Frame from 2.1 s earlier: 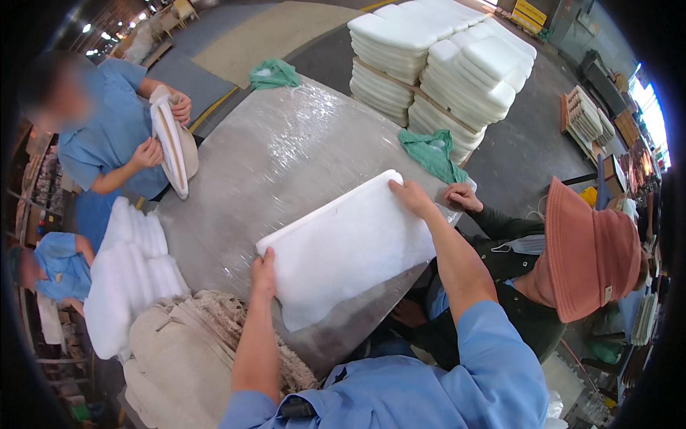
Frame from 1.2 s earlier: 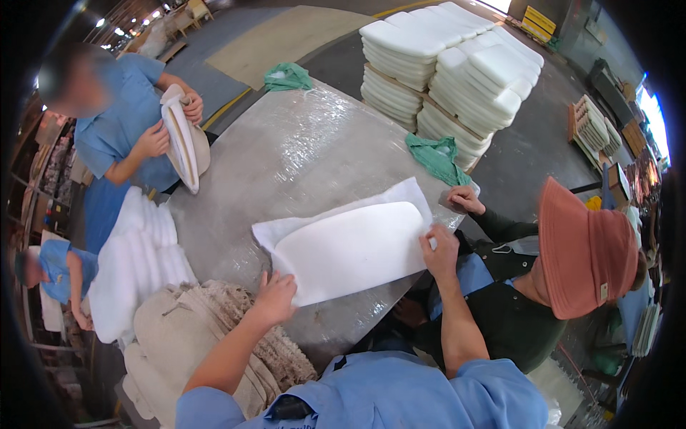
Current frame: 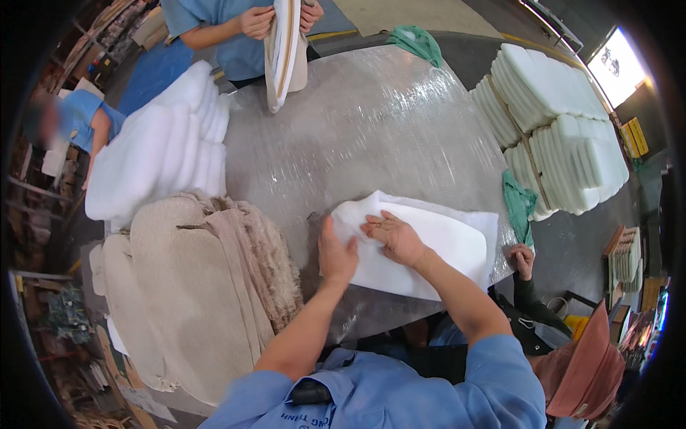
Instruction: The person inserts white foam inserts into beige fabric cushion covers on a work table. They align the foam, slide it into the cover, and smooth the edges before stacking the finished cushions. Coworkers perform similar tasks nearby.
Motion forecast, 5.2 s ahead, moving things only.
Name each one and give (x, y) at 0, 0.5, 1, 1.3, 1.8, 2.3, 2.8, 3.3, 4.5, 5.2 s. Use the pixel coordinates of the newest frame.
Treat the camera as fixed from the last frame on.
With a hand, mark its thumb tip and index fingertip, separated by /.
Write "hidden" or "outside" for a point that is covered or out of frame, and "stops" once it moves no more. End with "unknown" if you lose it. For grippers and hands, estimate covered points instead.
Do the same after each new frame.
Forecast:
white foam insert with batting wrap: (414, 249) (409, 251) (405, 247) (401, 247) (406, 217) (414, 214) (414, 212) (418, 218) (413, 224) (383, 239)
small white batting scrap: hidden hidden hidden (415, 321) (450, 205) hidden hidden hidden hidden hidden
left hand: (354, 238)/(328, 218) (376, 246)/(364, 221) (375, 243)/(364, 222) (343, 202)/(339, 197) (364, 268)/(361, 262) (391, 226)/(383, 206) (396, 225)/(392, 205) (375, 227)/(370, 216) (387, 287)/(347, 250) (320, 213)/(314, 191)
right hand: (382, 249)/(365, 235) (384, 209)/(382, 208) (401, 260)/(407, 255) (414, 295)/(412, 302) (445, 201)/(452, 193) (433, 238)/(433, 215) (393, 264)/(402, 243) (459, 215)/(467, 217) (390, 270)/(388, 261) (402, 273)/(403, 275)

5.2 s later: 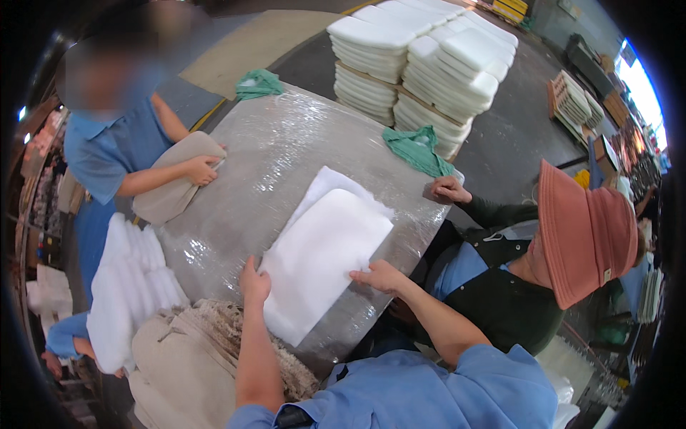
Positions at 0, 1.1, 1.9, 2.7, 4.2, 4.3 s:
white foam insert with batting wrap: (322, 258) (323, 247) (317, 245) (320, 253) (316, 262) (318, 264)
left hand: (263, 269)/(250, 255) (362, 228)/(365, 212) (354, 227)/(356, 225) (358, 242)/(348, 222) (322, 229)/(316, 211) (322, 228)/(315, 207)
right hand: (351, 276)/(360, 276) (376, 202)/(381, 196) (347, 195)/(363, 191) (331, 198)/(330, 190) (355, 254)/(347, 249) (359, 265)/(351, 259)

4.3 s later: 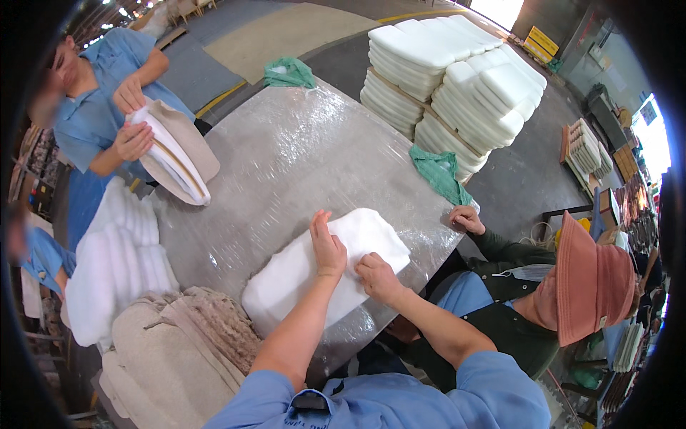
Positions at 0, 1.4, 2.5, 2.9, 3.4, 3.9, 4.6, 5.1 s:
white foam insert with batting wrap: (322, 272) (339, 253) (360, 246) (353, 247) (347, 230) (342, 232) (342, 228) (343, 226)
small white batting scrap: hidden hidden (329, 224) (400, 237) (351, 172) hidden hidden hidden
left hand: (330, 235)/(328, 213) (315, 241)/(305, 241) (329, 250)/(306, 221) (313, 196)/(306, 182) (300, 262)/(280, 262) (287, 288)/(287, 273) (294, 268)/(283, 247) (286, 243)/(271, 231)
right hand: (363, 279)/(356, 271) (370, 219)/(379, 220) (329, 226)/(335, 221) (397, 235)/(404, 239) (351, 174)/(355, 167) (277, 272)/(288, 259) (281, 243)/(292, 240) (283, 216)/(293, 217)

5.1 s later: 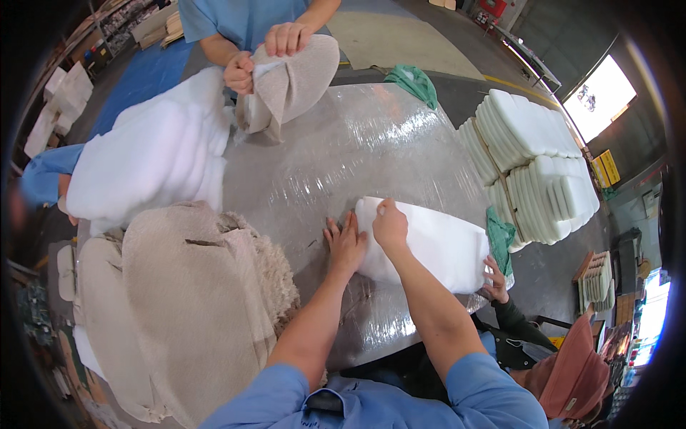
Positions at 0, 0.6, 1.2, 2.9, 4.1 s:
white foam insert with batting wrap: (422, 243) (430, 246) (424, 249) (400, 256) (404, 253)
left hand: (363, 230)/(352, 212) (369, 239)/(363, 218) (378, 222)/(364, 199) (435, 282)/(428, 268) (419, 256)/(416, 254)
right hand: (376, 206)/(381, 211) (366, 203)/(374, 207) (412, 241)/(417, 238) (451, 293)/(446, 294) (445, 285)/(446, 289)

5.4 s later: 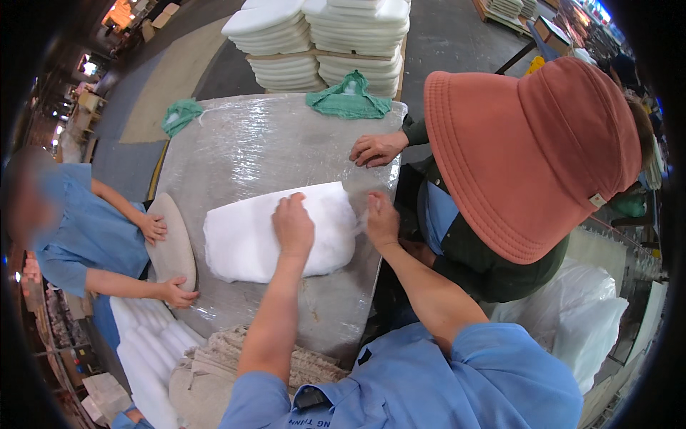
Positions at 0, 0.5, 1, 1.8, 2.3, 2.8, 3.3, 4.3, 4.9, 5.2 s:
white foam insert with batting wrap: (279, 233) (279, 236) (282, 228) (275, 241) (318, 219) (315, 222) (318, 227) (314, 221) (322, 216) (326, 222)
small white batting scrap: (361, 225) (285, 248) (293, 268) (303, 293) (275, 309) hidden hidden hidden (357, 73) hidden
left hand: (298, 208)/(298, 202) (269, 233)/(265, 233) (251, 243)/(270, 236) (292, 281)/(284, 270) (252, 297)/(258, 292) (323, 303)/(297, 271) (325, 313)/(301, 281) (314, 269)/(270, 242) (324, 251)/(306, 231) (322, 254)/(307, 236)
right hand: (365, 197)/(368, 194) (285, 239)/(282, 233) (264, 251)/(262, 229) (270, 221)/(271, 206) (352, 229)/(346, 228) (359, 268)/(337, 230) (365, 256)/(354, 215) (314, 285)/(286, 265) (359, 71)/(363, 63) (330, 93)/(343, 91)

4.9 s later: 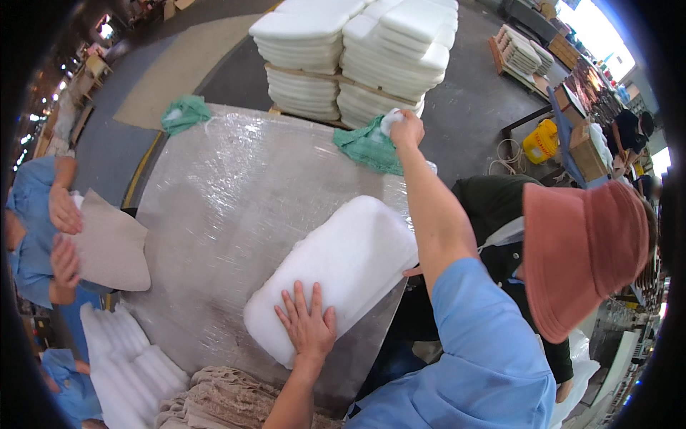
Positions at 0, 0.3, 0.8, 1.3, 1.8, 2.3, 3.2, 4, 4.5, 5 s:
white foam insert with batting wrap: (330, 272) (334, 279) (325, 280) (328, 279) (294, 301) (326, 299) (323, 295) (320, 294) (320, 298) (323, 300)
left hand: (330, 310)/(313, 287) (329, 313)/(314, 292) (324, 307)/(309, 286) (276, 267)/(268, 271) (290, 339)/(284, 329) (304, 329)/(300, 320) (318, 318)/(298, 294) unknown
right hand: (393, 120)/(398, 112) (352, 134)/(364, 133) (382, 209)/(383, 189) (362, 300)/(365, 288) (315, 276)/(304, 259) (284, 294)/(275, 272) (322, 256)/(314, 254) (312, 273)/(315, 267) (301, 249)/(302, 241) (337, 258)/(341, 226)

